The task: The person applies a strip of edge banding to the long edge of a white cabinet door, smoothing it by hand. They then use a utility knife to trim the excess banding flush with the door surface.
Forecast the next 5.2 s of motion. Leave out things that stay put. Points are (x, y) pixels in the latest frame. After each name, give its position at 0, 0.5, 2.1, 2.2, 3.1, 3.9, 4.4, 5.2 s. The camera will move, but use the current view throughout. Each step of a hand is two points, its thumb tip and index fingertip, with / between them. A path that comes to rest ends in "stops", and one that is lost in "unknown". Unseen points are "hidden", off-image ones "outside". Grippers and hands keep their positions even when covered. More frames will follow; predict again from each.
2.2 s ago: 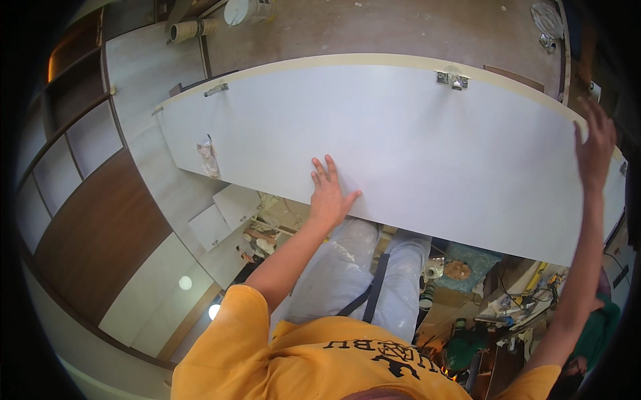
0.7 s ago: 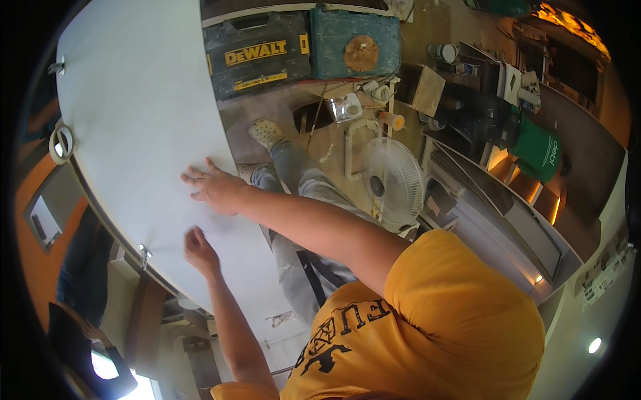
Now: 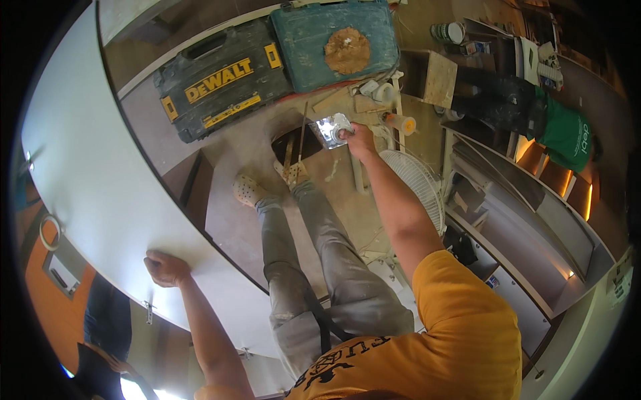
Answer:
shiny square metal can: (334, 131) (359, 134) (136, 246) (136, 246) hidden hidden hidden hidden
left hand: (147, 247)/(159, 254) (138, 255)/(149, 260) (170, 232)/(174, 240) (168, 232)/(171, 239) (87, 207)/(76, 218) (87, 206)/(77, 212) stops
right hand: (345, 131)/(347, 127) (366, 136)/(366, 133) (63, 183)/(58, 179) (57, 190)/(52, 187) unknown

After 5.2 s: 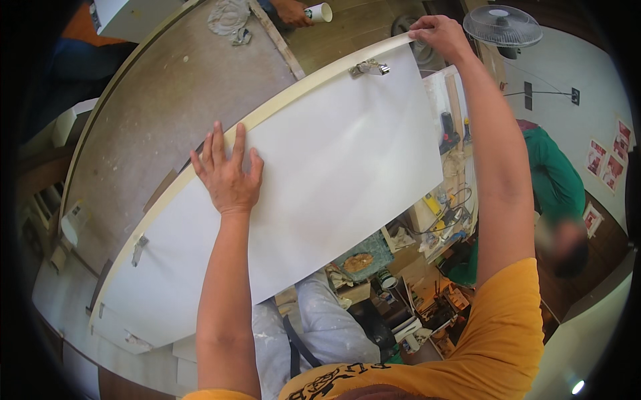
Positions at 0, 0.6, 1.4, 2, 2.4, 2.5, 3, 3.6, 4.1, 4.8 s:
right hand: (412, 34)/(417, 29) (412, 44)/(412, 37) (414, 35)/(415, 30) (408, 37)/(408, 34) (408, 37)/(408, 34) (408, 38)/(408, 34) (409, 38)/(409, 34) (407, 36)/(406, 34) (409, 31)/(401, 20) (392, 72)/(379, 39)

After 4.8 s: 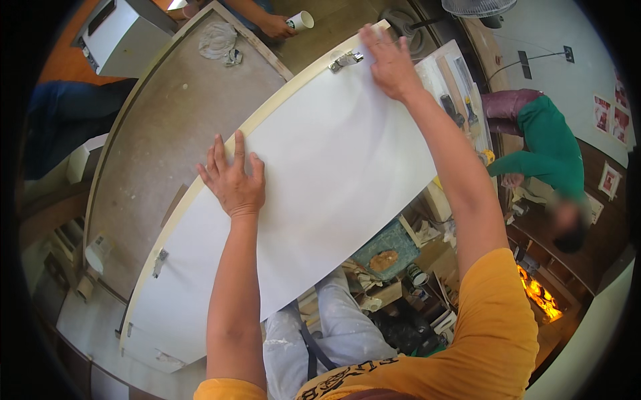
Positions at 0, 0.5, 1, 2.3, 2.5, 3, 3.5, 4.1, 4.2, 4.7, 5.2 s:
utility knife with taped handle: hidden hidden hidden (159, 352) (159, 352) (159, 352) (159, 352) (164, 343) (164, 343) (168, 339) (218, 331)
left hand: (249, 157)/(237, 132) (254, 154)/(241, 130) (256, 153)/(245, 128) (221, 297)/(193, 297) (221, 295)/(193, 296) (228, 292)/(196, 296) (207, 314)/(196, 305) (173, 338)/(172, 339) (173, 338)/(172, 339) (178, 334)/(174, 334) (232, 316)/(223, 312)
right hand: (376, 62)/(356, 33) (354, 111)/(344, 80) (270, 124)/(290, 82) (257, 150)/(243, 125) (259, 148)/(248, 122) (258, 132)/(274, 94) (224, 224)/(208, 206) (143, 306)/(126, 294) (144, 308)/(128, 295) (163, 273)/(144, 255) (226, 312)/(222, 299)

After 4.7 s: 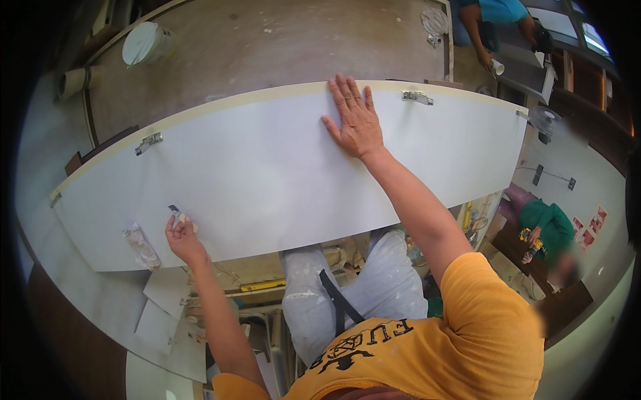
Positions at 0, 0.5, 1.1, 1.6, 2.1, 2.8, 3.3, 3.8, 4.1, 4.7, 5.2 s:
white cabinet door: (270, 170) (270, 170) (270, 170) (270, 170) (270, 170) (270, 170) (270, 170) (270, 170) (270, 170) (270, 170) (463, 153)
roll of cream tape: hidden hidden (528, 122) (518, 114) (524, 115) hidden hidden hidden hidden (496, 120) (487, 111)
utility knife with taped handle: (180, 216) (400, 206) (520, 151) (524, 126) (524, 123) (526, 123) (526, 122) (525, 120) (523, 119) (503, 140) (503, 140)
left hand: (187, 219)/(175, 216) (372, 211)/(364, 203) (528, 108)/(518, 94) (520, 109)/(515, 105) (527, 113)/(526, 111) (533, 120)/(534, 119) (531, 117)/(532, 115) (530, 120)/(531, 116) (536, 128)/(537, 122) (485, 119)/(486, 116) (480, 122)/(482, 114)
right hand: (324, 117)/(334, 80) (394, 200)/(385, 186) (508, 149)/(512, 144) (516, 125)/(517, 121) (516, 122)/(516, 119) (519, 122)/(518, 120) (520, 122)/(519, 120) (520, 121)/(518, 119) (519, 120)/(518, 118) (513, 129)/(517, 129) (514, 114)/(510, 114)

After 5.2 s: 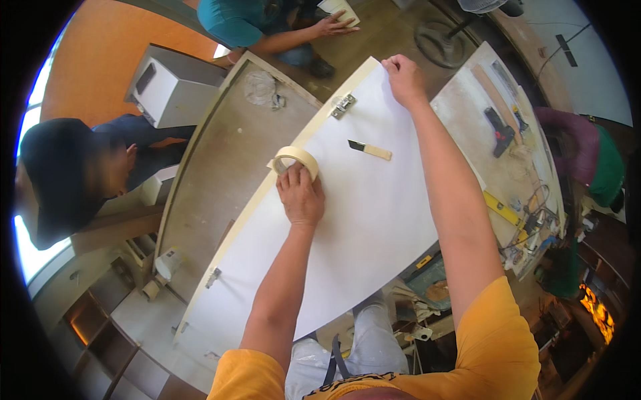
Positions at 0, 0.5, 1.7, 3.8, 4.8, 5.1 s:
white cabinet door: (320, 235) (331, 236) (321, 229) (270, 253) stops
roll of cream tape: (294, 164) (296, 162) (287, 157) (279, 149) (325, 337) (351, 336)
left hand: (315, 175)/(306, 165) (314, 176)/(309, 166) (303, 168)/(292, 162) (307, 158)/(292, 149) (323, 351)/(328, 344) (322, 286)/(318, 269)
right hand: (385, 59)/(388, 63) (385, 52)/(390, 61) (391, 83)/(397, 82) (462, 215)/(480, 204) (333, 341)/(334, 326) (358, 342)/(360, 331)

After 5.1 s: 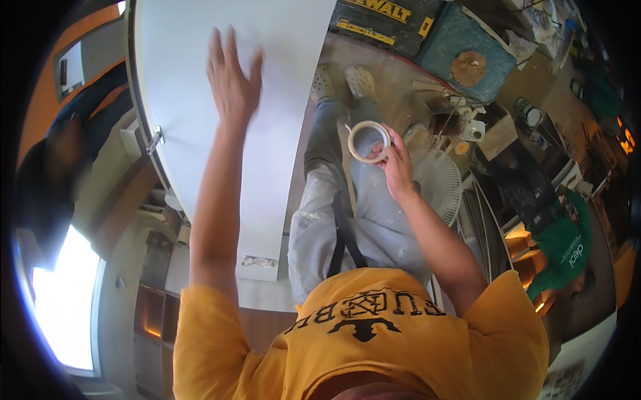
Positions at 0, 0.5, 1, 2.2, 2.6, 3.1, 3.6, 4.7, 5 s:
roll of cream tape: (369, 142) (387, 168) (380, 177) (366, 275) (363, 266) (451, 231) outside hidden hidden
left hand: (261, 59)/(237, 37) (310, 153)/(292, 133) (316, 236)/(305, 231) (321, 296)/(316, 267) (334, 274)/(329, 253) (422, 280)/(403, 218) outside unknown
right hand: (382, 147)/(379, 129) (400, 172)/(393, 154) (392, 180)/(386, 164) (387, 277)/(372, 268) (385, 264)/(366, 257) (475, 210)/(448, 204) (419, 21)/(416, 6) unknown

